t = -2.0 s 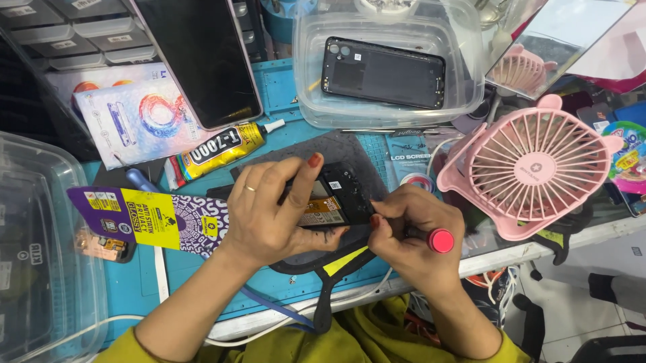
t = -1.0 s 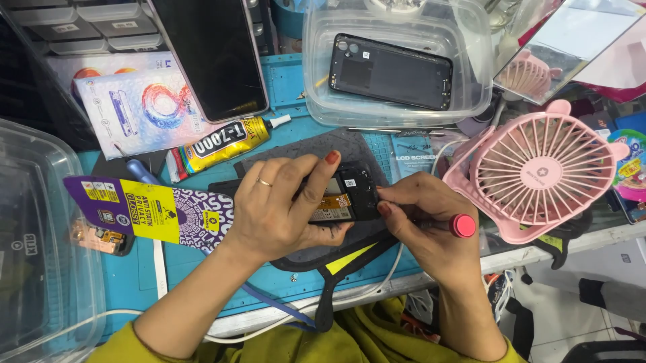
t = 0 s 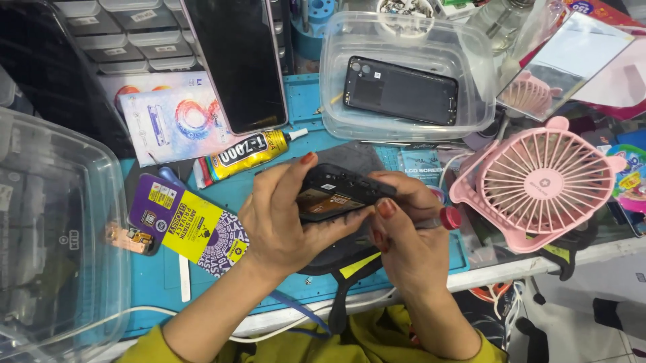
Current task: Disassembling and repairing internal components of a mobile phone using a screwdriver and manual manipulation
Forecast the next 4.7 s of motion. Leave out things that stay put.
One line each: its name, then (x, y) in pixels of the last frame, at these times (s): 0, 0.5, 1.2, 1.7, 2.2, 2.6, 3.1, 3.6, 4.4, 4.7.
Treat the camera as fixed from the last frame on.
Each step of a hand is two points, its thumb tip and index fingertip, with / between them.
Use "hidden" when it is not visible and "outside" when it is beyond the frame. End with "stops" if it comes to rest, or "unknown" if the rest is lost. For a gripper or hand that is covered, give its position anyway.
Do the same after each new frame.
opened black phone with exposed battery: (328, 199) (324, 208) (326, 217) (324, 218) (324, 208) (301, 204) (304, 208) (303, 208) (296, 201) (297, 201)
silver screwdriver with red cap: (419, 225) (409, 223) (414, 228) (411, 230) (413, 224) (496, 250) (439, 196) (412, 199) (387, 201) (387, 199)
left hand: (367, 203)/(305, 160) (358, 212)/(298, 180) (359, 219)/(296, 190) (356, 222)/(293, 193) (360, 214)/(301, 172) (352, 229)/(346, 150) (347, 239)/(348, 168) (347, 238)/(352, 167) (333, 239)/(345, 168) (335, 237)/(346, 171)
right hand: (385, 205)/(379, 186) (374, 207)/(375, 193) (373, 213)/(372, 198) (371, 214)/(373, 199) (371, 213)/(371, 191) (483, 221)/(514, 178) (428, 168)/(473, 167) (398, 177)/(426, 188) (374, 198)/(374, 181) (379, 189)/(364, 166)

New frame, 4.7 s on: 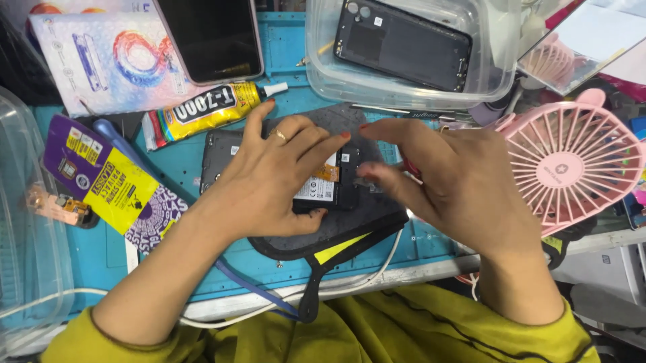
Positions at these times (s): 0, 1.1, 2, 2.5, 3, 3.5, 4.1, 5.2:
silver screwdriver with red cap: (392, 174) (394, 174) (415, 200) (401, 212) (383, 212) (389, 207) (401, 209) (527, 267)
left hand: (323, 214)/(342, 136) (334, 215)/(344, 143) (328, 220)/(317, 222) (328, 221)/(313, 222) (302, 204)/(323, 203) (301, 203)/(324, 204) (326, 202)/(343, 192) (333, 218)/(341, 169)
right hand: (383, 161)/(366, 131) (388, 183)/(376, 144) (426, 192)/(441, 179) (396, 216)/(401, 199) (384, 209)/(372, 188) (379, 210)/(375, 176) (380, 219)/(386, 185) (562, 241)/(574, 221)

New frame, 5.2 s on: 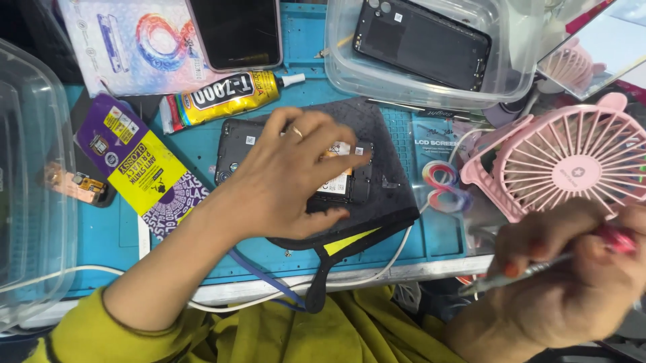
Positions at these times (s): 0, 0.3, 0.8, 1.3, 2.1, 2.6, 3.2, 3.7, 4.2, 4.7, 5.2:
opened black phone with exposed battery: (295, 161) (295, 166) (301, 155) (308, 148) (307, 154) (308, 157) (309, 168) (315, 173) (313, 170) (318, 173) (324, 172)
silver screwdriver with red cap: (540, 267) (455, 227) (415, 201) (383, 248) (364, 258) (364, 256) (358, 254) (362, 254) (368, 244) (372, 241) (375, 246)
left hand: (345, 210)/(357, 162) (339, 209)/(353, 125) (365, 166)/(351, 95) (367, 160)/(318, 85) (357, 149)/(289, 99) (358, 152)/(286, 101) (359, 172)/(287, 130) (354, 168)/(302, 138) (353, 166)/(294, 134) (354, 173)/(304, 141) (354, 179)/(312, 141)
right hand: (577, 242)/(591, 223) (425, 206)/(439, 188) (378, 169)/(396, 165) (370, 174)/(379, 168) (371, 188)/(386, 158) (375, 190)/(387, 163) (387, 173)/(385, 171) (393, 166)/(384, 175) (387, 168)/(378, 170) (387, 168)/(383, 179) (384, 169)/(381, 156)

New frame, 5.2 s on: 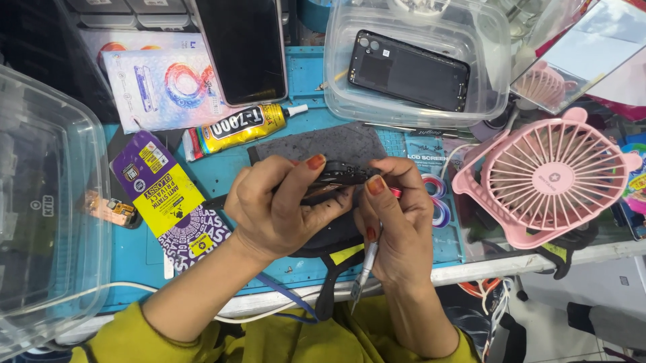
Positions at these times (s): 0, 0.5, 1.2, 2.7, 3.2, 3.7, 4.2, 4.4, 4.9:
opened black phone with exposed battery: (323, 188) (295, 163) (299, 175) stops
silver screwdriver with red cap: (371, 250) (390, 241) (390, 173) (372, 174) (360, 165) (360, 161) (359, 164) (348, 168) (368, 157)
left hand: (351, 192)/(311, 161) (349, 166)/(330, 104) (347, 206)/(341, 131) stops
right hand: (375, 181)/(372, 171) (392, 182)/(416, 141) (434, 160)/(427, 153) (419, 158)/(407, 152) (373, 138)/(383, 137) (374, 149)/(361, 119) (363, 152)/(355, 124) (371, 163)/(347, 122) (375, 149)/(369, 126)

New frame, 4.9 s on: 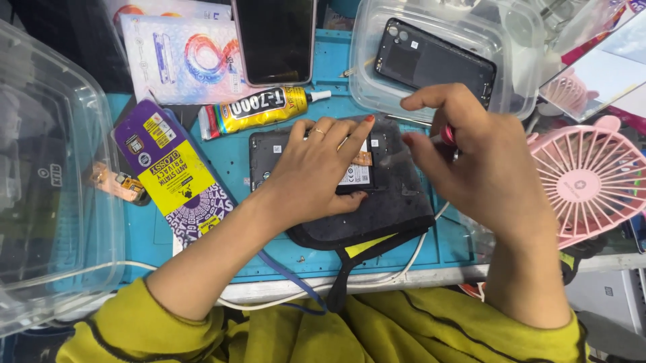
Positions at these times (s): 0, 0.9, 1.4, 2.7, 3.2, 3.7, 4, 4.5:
opened black phone with exposed battery: (321, 162) (309, 141) (315, 125) (337, 153) (338, 156) (332, 130) (332, 130) (332, 100)
silver screwdriver with red cap: (424, 144) (416, 204) (399, 199) stops
left hand: (364, 195)/(369, 119) (355, 171)/(351, 83) (371, 150)/(290, 75) (366, 157)/(311, 140) (368, 155)/(313, 140) (367, 134)/(306, 95) (368, 136)/(307, 95) (379, 135)/(278, 26)
right hand: (414, 139)/(411, 115) (433, 215)/(428, 199) (426, 183)/(422, 174) (400, 138)/(412, 148) (397, 132)/(394, 113) (394, 118)/(399, 77) (396, 114)/(429, 68) (400, 113)/(425, 69)

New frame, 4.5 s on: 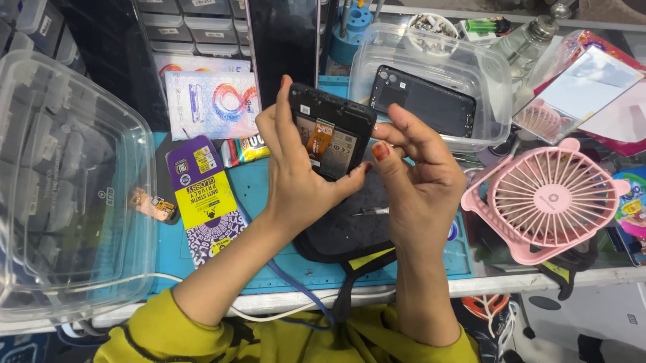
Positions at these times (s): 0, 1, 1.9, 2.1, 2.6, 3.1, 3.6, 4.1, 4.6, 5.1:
opened black phone with exposed battery: (325, 136) (332, 171) (324, 182) stops
silver screwdriver with red cap: (384, 211) (415, 221) (426, 180) (419, 178) (403, 160) (401, 159) (403, 160) (402, 161) (400, 171) (421, 207)
left hand: (366, 164)/(282, 84) (350, 206)/(364, 128) (361, 230)/(377, 204) (360, 229)/(377, 204) (357, 229)/(377, 204) (354, 228)/(376, 205) (356, 221)/(377, 195) (343, 213)/(368, 178) (340, 212)/(367, 178) (336, 212)/(368, 179)
right hand: (379, 145)/(397, 111) (422, 226)/(420, 218) (442, 179)/(453, 165) (433, 176)/(443, 160) (385, 169)/(402, 135) (389, 169)/(401, 137) (392, 176)/(407, 134) (384, 173)/(412, 141) (389, 182)/(411, 145) (404, 213)/(452, 184)

